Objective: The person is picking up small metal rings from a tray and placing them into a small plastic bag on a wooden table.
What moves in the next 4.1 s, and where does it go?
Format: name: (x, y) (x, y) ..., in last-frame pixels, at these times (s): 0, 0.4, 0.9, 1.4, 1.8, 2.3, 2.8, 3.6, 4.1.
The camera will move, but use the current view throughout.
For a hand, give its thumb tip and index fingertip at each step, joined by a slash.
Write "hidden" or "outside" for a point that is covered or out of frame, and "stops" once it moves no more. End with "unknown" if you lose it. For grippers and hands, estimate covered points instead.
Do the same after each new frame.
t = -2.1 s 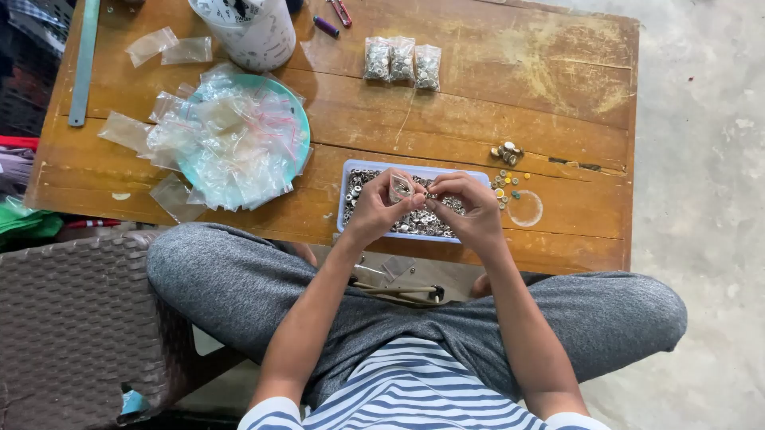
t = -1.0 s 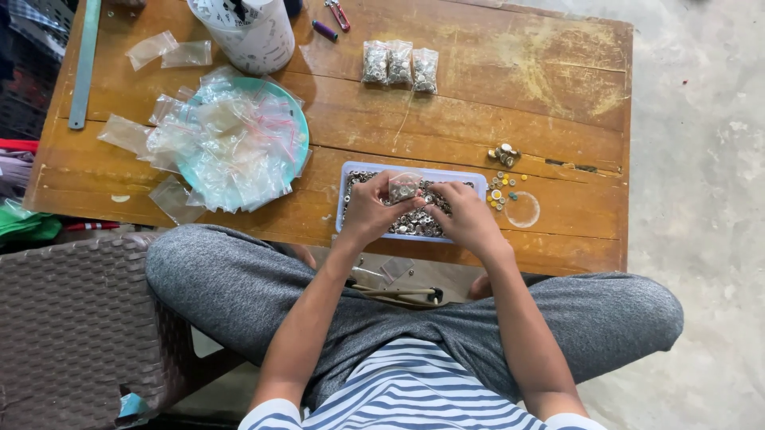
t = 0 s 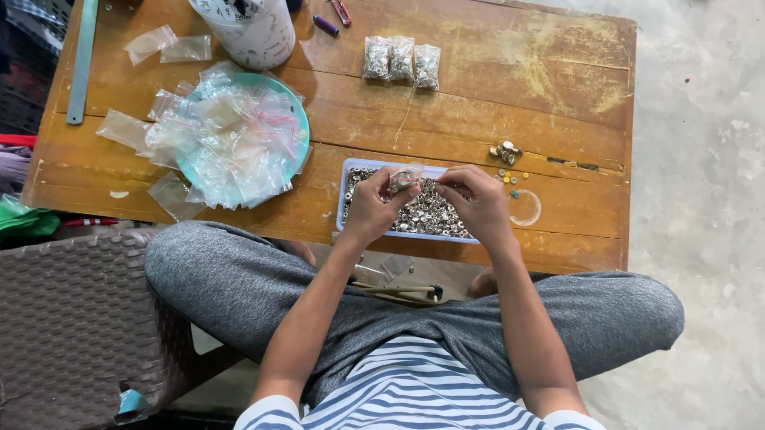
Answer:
small clear zip bag of metal rings: (403, 180) (414, 194) (406, 190) (403, 184) (412, 192) (411, 187) (405, 183) (413, 194) (405, 187)
left hand: (421, 191)/(411, 179) (438, 207)/(430, 187) (433, 199)/(416, 193) (430, 190)/(418, 178) (433, 198)/(424, 186) (432, 201)/(421, 183) (426, 191)/(417, 180) (436, 201)/(425, 190) (427, 198)/(415, 172)
right hand: (437, 187)/(439, 179) (427, 185)/(433, 179) (438, 185)/(433, 178) (428, 203)/(424, 194) (424, 188)/(427, 177) (435, 196)/(432, 181) (432, 203)/(424, 197) (436, 185)/(425, 161) (424, 213)/(423, 204)

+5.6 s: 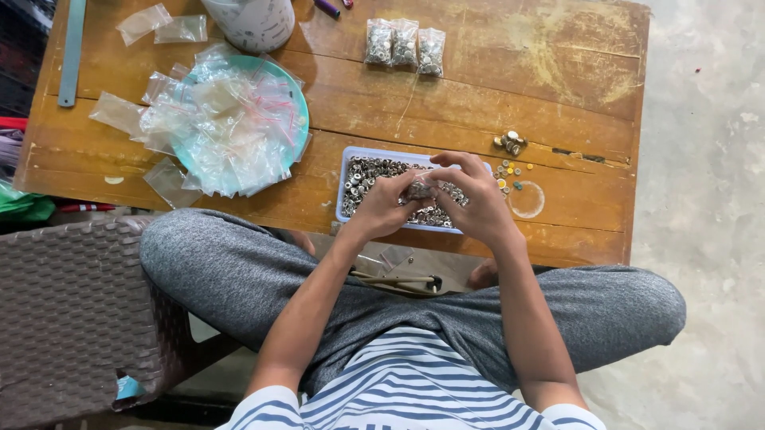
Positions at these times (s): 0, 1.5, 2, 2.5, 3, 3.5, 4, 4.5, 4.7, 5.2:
left hand: (430, 206)/(437, 179) (435, 196)/(431, 189) (435, 197)/(424, 191) (436, 201)/(431, 174) (433, 197)/(422, 182) (436, 189)/(409, 184) (431, 185)/(405, 183) (439, 194)/(419, 181) (441, 199)/(422, 185) (443, 199)/(423, 184)
right hand: (435, 188)/(429, 179) (437, 185)/(429, 176) (433, 188)/(426, 176) (433, 188)/(428, 181) (430, 187)/(424, 182) (442, 170)/(442, 166) (433, 200)/(428, 198) (441, 179)/(439, 166) (438, 183)/(430, 170) (439, 185)/(427, 178)

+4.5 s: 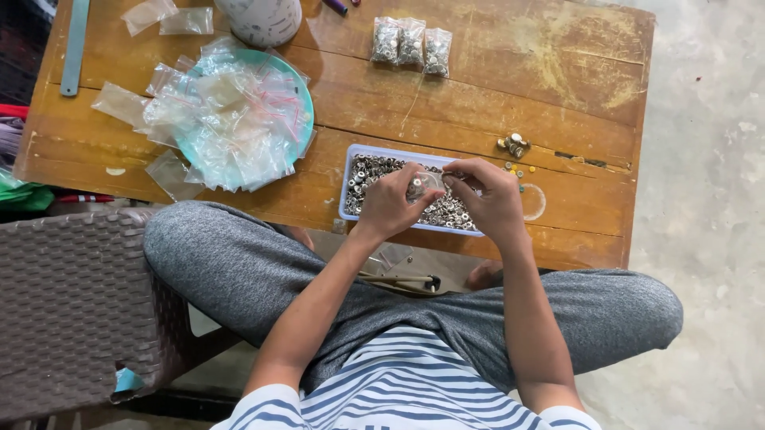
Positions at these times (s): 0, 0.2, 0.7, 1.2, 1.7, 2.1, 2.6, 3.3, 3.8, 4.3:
left hand: (444, 194)/(424, 181) (446, 199)/(427, 185) (448, 199)/(428, 184) (444, 197)/(432, 179) (444, 201)/(438, 184) (441, 204)/(439, 190) (442, 203)/(442, 190) (445, 205)/(443, 188) (447, 210)/(445, 189) (441, 195)/(434, 184)
right hand: (447, 179)/(445, 166) (444, 183)/(437, 170) (445, 185)/(434, 177) (433, 196)/(435, 187) (440, 192)/(437, 180) (438, 196)/(429, 188) (437, 196)/(432, 184) (443, 189)/(442, 186) (444, 192)/(446, 186) (442, 207)/(440, 190)

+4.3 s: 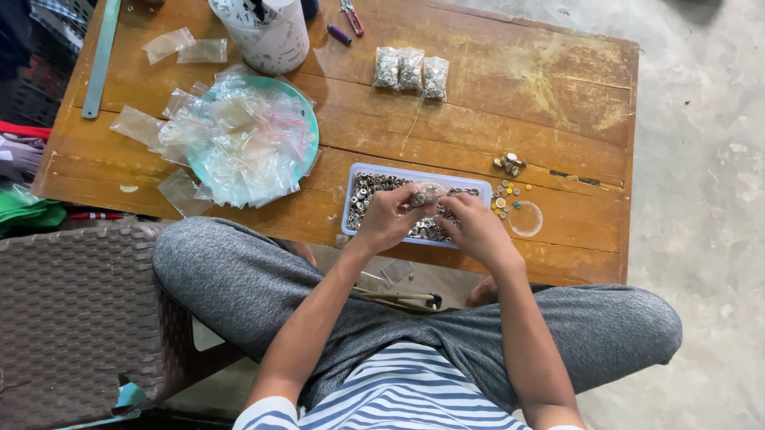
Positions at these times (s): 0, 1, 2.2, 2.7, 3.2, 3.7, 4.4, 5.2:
small clear zip bag of metal rings: (424, 196) (419, 185) (422, 200) (414, 204) (421, 206) (422, 207) (422, 210) (474, 95)
left hand: (439, 210)/(433, 200) (433, 204)/(422, 186) (446, 211)/(435, 197) (439, 211)/(429, 199) (435, 203)/(439, 202) (433, 197)/(436, 189) (422, 189)/(431, 185) (441, 206)/(442, 196)
right hand: (441, 222)/(439, 206) (444, 215)/(439, 209) (439, 192)/(434, 188) (428, 209)/(421, 198) (437, 202)/(440, 199) (434, 196)/(439, 192) (431, 192)/(432, 192) (486, 71)/(484, 72)

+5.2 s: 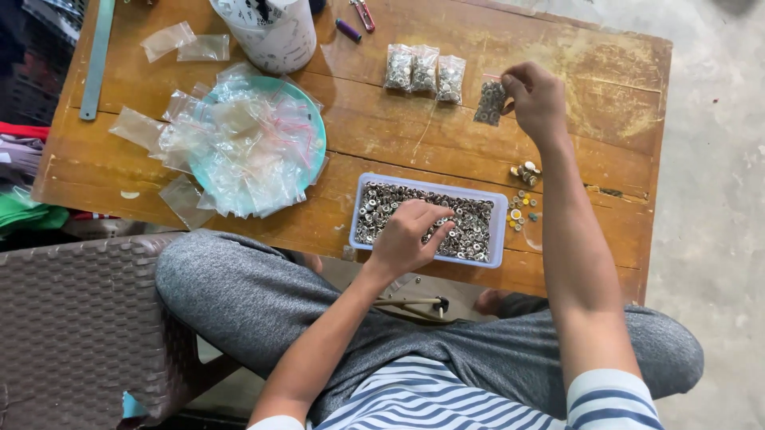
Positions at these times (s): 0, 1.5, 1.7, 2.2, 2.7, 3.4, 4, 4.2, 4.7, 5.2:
small clear zip bag of metal rings: (490, 100) (474, 86) (475, 84) (475, 83) (481, 89) stops
empty clear zip bag: hidden hidden hidden hidden hidden hidden (300, 135) (377, 165) (431, 211) (443, 211)
left hand: (454, 228)/(455, 217) (451, 219)/(452, 213) (451, 219)/(451, 212) (450, 217)/(451, 212) (438, 212)/(446, 199) (310, 152)/(260, 122) (325, 146)/(303, 120) (391, 183)/(388, 145) (447, 228)/(446, 188) (456, 226)/(455, 193)
right hand: (505, 79)/(503, 78) (487, 65)/(482, 61) (488, 63)/(482, 58) (490, 60)/(487, 57) (513, 110)/(510, 100) (478, 228)/(475, 215) (473, 220)/(474, 206) (466, 218)/(459, 202) (456, 232)/(448, 208) (458, 238)/(440, 202)

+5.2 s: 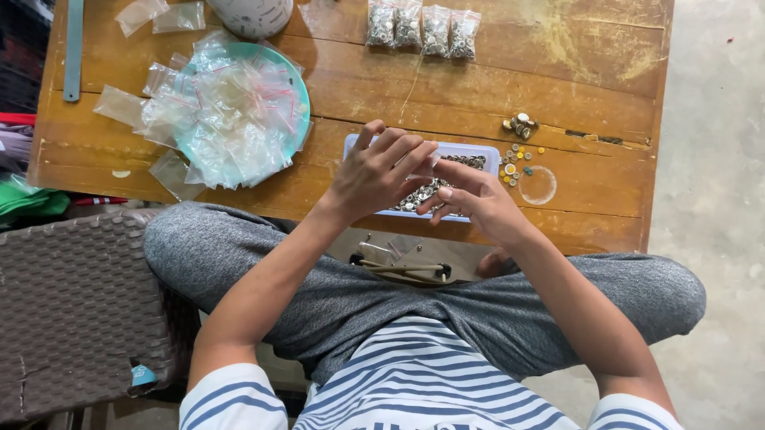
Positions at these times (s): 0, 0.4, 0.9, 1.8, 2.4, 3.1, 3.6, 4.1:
empty clear zip bag: (424, 165) (422, 149) (427, 159) (424, 172) (417, 177) (418, 171) (413, 165) (416, 181)
left hand: (439, 179)/(435, 145) (422, 164)/(416, 120) (440, 186)/(435, 134) (435, 186)/(435, 153) (432, 190)/(437, 161) (417, 182)/(414, 157) (416, 195)/(419, 142) (428, 195)/(432, 173)
right hand: (440, 190)/(422, 157) (466, 173)/(448, 140) (448, 192)/(434, 150) (441, 198)/(428, 159) (439, 202)/(427, 170) (451, 196)/(433, 168) (446, 200)/(428, 168) (437, 208)/(419, 177)

